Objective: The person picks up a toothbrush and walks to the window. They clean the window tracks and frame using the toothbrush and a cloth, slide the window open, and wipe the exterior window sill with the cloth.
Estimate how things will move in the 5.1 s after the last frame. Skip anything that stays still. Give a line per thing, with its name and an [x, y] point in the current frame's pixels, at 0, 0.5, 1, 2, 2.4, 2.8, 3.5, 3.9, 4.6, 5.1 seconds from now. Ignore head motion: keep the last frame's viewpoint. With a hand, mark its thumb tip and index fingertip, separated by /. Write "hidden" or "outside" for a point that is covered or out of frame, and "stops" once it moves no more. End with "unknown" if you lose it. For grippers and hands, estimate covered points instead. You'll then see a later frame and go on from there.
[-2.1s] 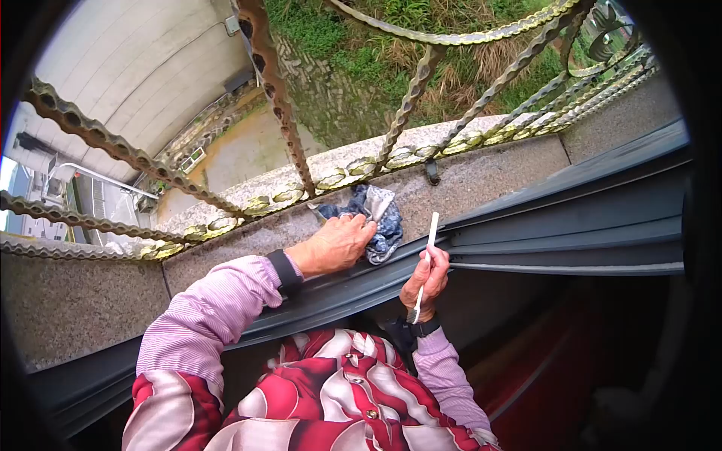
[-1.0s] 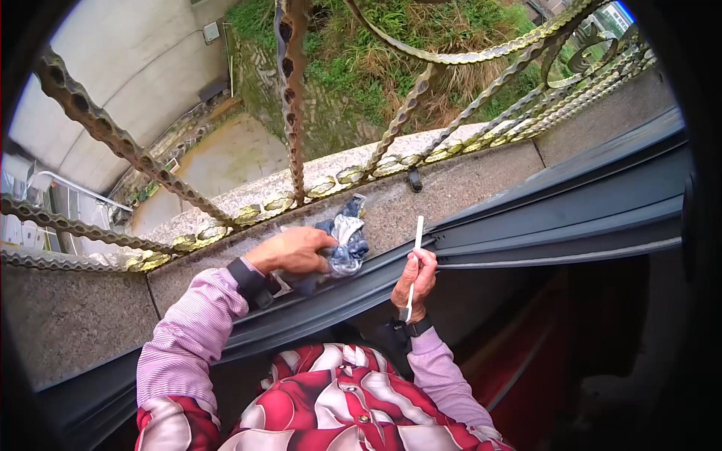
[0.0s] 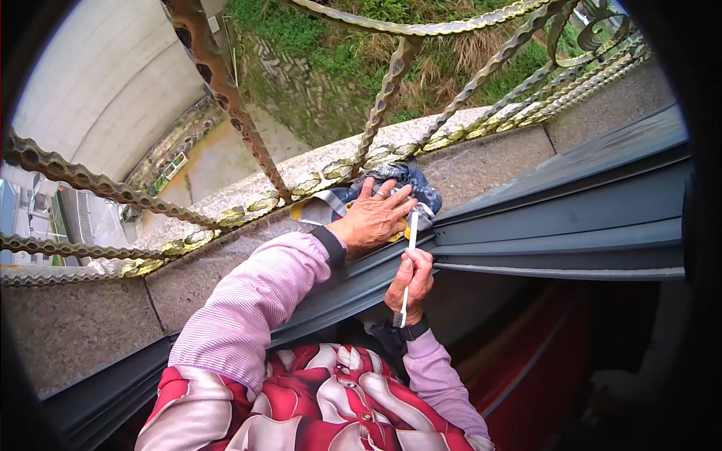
blue, grey and yellow patterned cloth: [384, 194] [331, 235] [232, 286] [355, 239] [332, 256] [267, 261] [328, 235] [324, 234] [351, 222] [356, 216]
white toothbrush: [408, 268] [409, 271] [407, 273] [477, 332] [479, 335] [471, 341] [482, 328] [460, 322] [459, 324] [446, 304]
left hand: [399, 228]/[413, 203] [329, 256]/[340, 239] [219, 294]/[221, 289] [415, 259]/[421, 228] [325, 270]/[314, 246] [346, 285]/[363, 270] [414, 242]/[418, 206] [391, 253]/[385, 242] [422, 235]/[416, 237] [407, 247]/[432, 221]
right hand: [407, 261]/[410, 250] [409, 258]/[410, 250] [406, 258]/[406, 250] [477, 323]/[473, 319] [481, 323]/[476, 318] [470, 329]/[469, 322] [480, 317]/[477, 311] [456, 312]/[455, 306] [455, 312]/[455, 305] [439, 290]/[446, 280]

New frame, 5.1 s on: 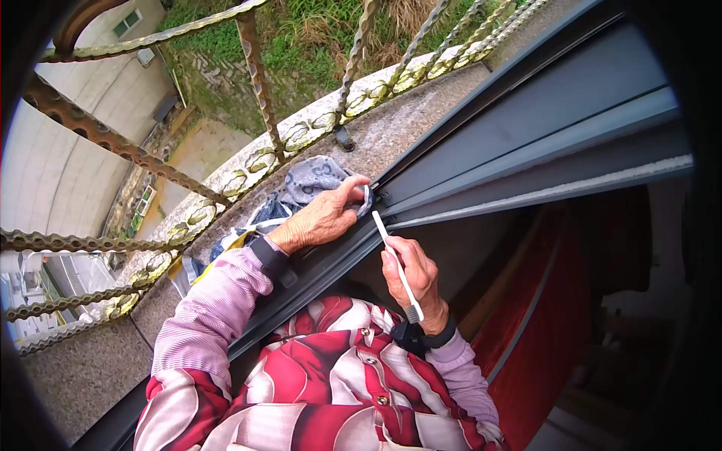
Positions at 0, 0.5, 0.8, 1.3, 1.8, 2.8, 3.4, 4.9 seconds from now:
blue, grey and yellow patterned cloth: [288, 201] [292, 198] [300, 197] [296, 207] [291, 201] [293, 209] [292, 196] [280, 213]
white toothbrush: [398, 266] [414, 278] [411, 283] [421, 285] [421, 282] [416, 281] stops
left hand: [347, 217]/[367, 184] [362, 225]/[363, 204] [369, 223]/[362, 207] [318, 254]/[328, 233] [348, 198]/[350, 177] [334, 243]/[340, 201] [339, 183]/[341, 147] [282, 239]/[277, 216]
right hand: [388, 253]/[390, 240] [407, 267]/[410, 257] [404, 273]/[404, 264] [414, 273]/[415, 266] [415, 270]/[415, 262] [410, 267]/[410, 259] [413, 271]/[412, 263] [406, 271]/[405, 262]

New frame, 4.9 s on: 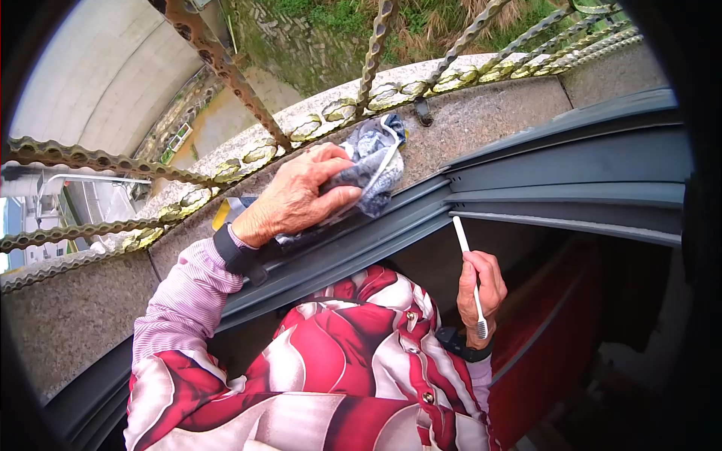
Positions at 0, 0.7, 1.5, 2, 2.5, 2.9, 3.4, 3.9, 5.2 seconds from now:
blue, grey and yellow patterned cloth: [355, 171] [352, 183] [449, 100] [464, 112] [497, 110] [502, 104] [482, 108] [501, 100] [538, 98]
white toothbrush: [472, 276] [469, 276] [476, 281] [495, 302] [511, 320] [510, 329] [505, 320] [500, 329] hidden
left hand: [353, 199]/[350, 174] [361, 241]/[379, 215] [493, 123]/[488, 118] [459, 152]/[475, 138] [496, 139]/[508, 130] [506, 130]/[511, 122] [422, 128]/[416, 121] [488, 115]/[489, 106] [533, 120]/[528, 121]
right hand: [467, 263]/[469, 254] [464, 264]/[467, 255] [471, 270]/[472, 262] [496, 291]/[495, 286] [512, 310]/[511, 306] [512, 317]/[512, 314] [506, 309]/[506, 305] [502, 318]/[502, 315] [501, 345]/[501, 340]

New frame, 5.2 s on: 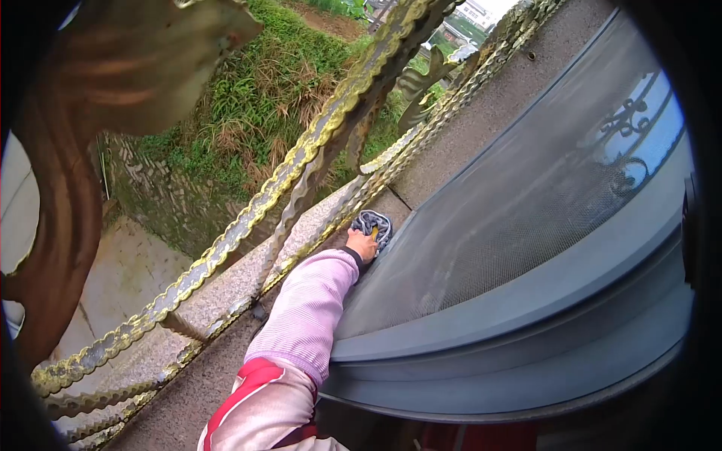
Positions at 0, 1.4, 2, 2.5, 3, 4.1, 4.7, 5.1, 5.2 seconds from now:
blue, grey and yellow patterned cloth: [372, 227] [344, 253] [347, 249] [303, 299] [325, 307] [298, 300] [267, 340] [245, 367] [232, 381]
white toothbrush: hidden [414, 450] outside outside outside outside outside outside outside
left hand: [373, 251]/[369, 253] [335, 274]/[332, 267] [340, 278]/[336, 276] [297, 327]/[293, 325] [306, 305]/[300, 286] [310, 315]/[303, 310] [273, 367]/[276, 342] [255, 385]/[253, 372] [244, 399]/[240, 385]
right hand: outside/[420, 448] [411, 444]/[410, 441] outside outside outside/[403, 450] outside outside outside/[412, 449] [413, 449]/[413, 446]

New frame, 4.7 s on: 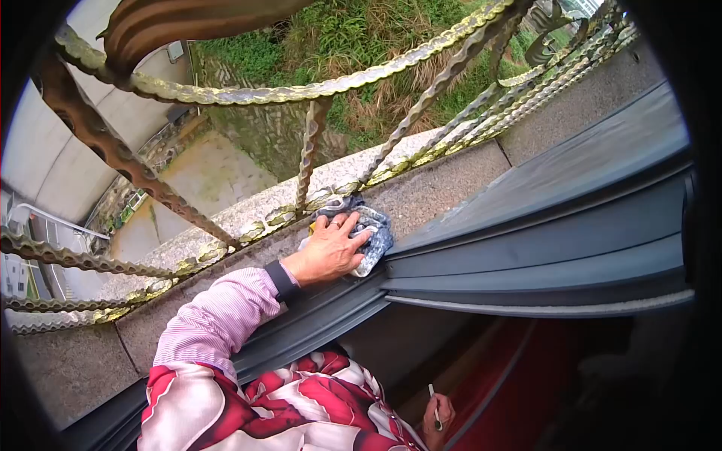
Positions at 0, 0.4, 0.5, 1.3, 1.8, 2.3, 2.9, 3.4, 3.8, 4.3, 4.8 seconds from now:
blue, grey and yellow patterned cloth: [359, 231] [326, 254] [309, 264] [187, 306] [148, 345] [79, 385] [202, 450] outside [213, 432] [212, 417] [216, 402]
white toothbrush: [435, 407] [443, 407] [445, 404] [416, 371] [412, 356] [424, 360] [420, 358] [517, 374] [529, 386] [550, 411] outside
dark-framed sliding glass window panel: [553, 288] [553, 288] [553, 288] [553, 288] [553, 288] [553, 288] [553, 288] [553, 288] [658, 270] hidden hidden
left hand: [355, 260]/[367, 236] [329, 275]/[333, 260] [313, 286]/[315, 270] [187, 324]/[183, 302] [139, 349]/[138, 351] [80, 425]/[61, 402] outside/[158, 445] outside/[202, 438] unknown
right hand: [437, 400]/[435, 399] [444, 399]/[444, 397] [445, 398]/[445, 395] [409, 365]/[411, 362] [407, 350]/[406, 348] [416, 353]/[415, 351] [409, 356]/[411, 355] [528, 352]/[537, 341] unknown

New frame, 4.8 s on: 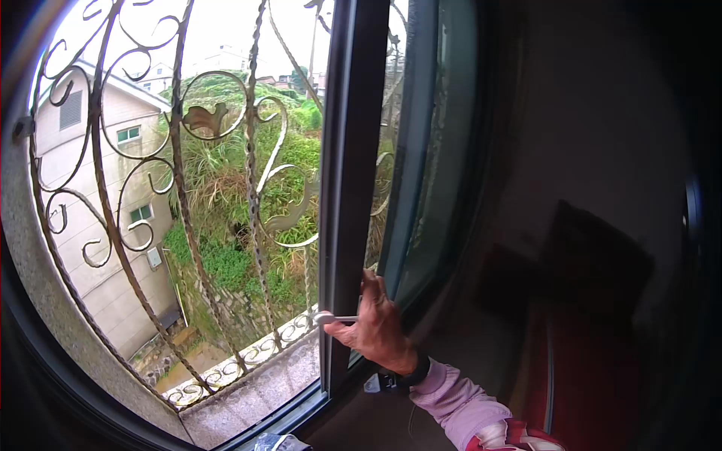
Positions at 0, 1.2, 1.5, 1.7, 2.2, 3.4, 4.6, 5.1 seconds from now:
blue, grey and yellow patterned cloth: [280, 443] hidden hidden hidden hidden [341, 361] hidden [351, 354]
white toothbrush: [342, 319] [472, 197] [466, 180] [472, 169] [470, 170] [486, 190] [475, 101] [478, 144]
dark-framed sliding glass window panel: [417, 169] [367, 167] stops
left hand: outside/[267, 450] [335, 312]/[313, 303] [335, 306]/[313, 297] [331, 308]/[309, 299] [329, 316]/[307, 306] [328, 316]/[309, 300] [350, 253]/[334, 234] [343, 352]/[320, 332]
right hand: [326, 319]/[355, 266] [468, 191]/[464, 188] [463, 178]/[465, 171] [469, 172]/[471, 164] [464, 164]/[465, 165] [481, 177]/[476, 177] [474, 105]/[479, 98] [481, 146]/[476, 131]

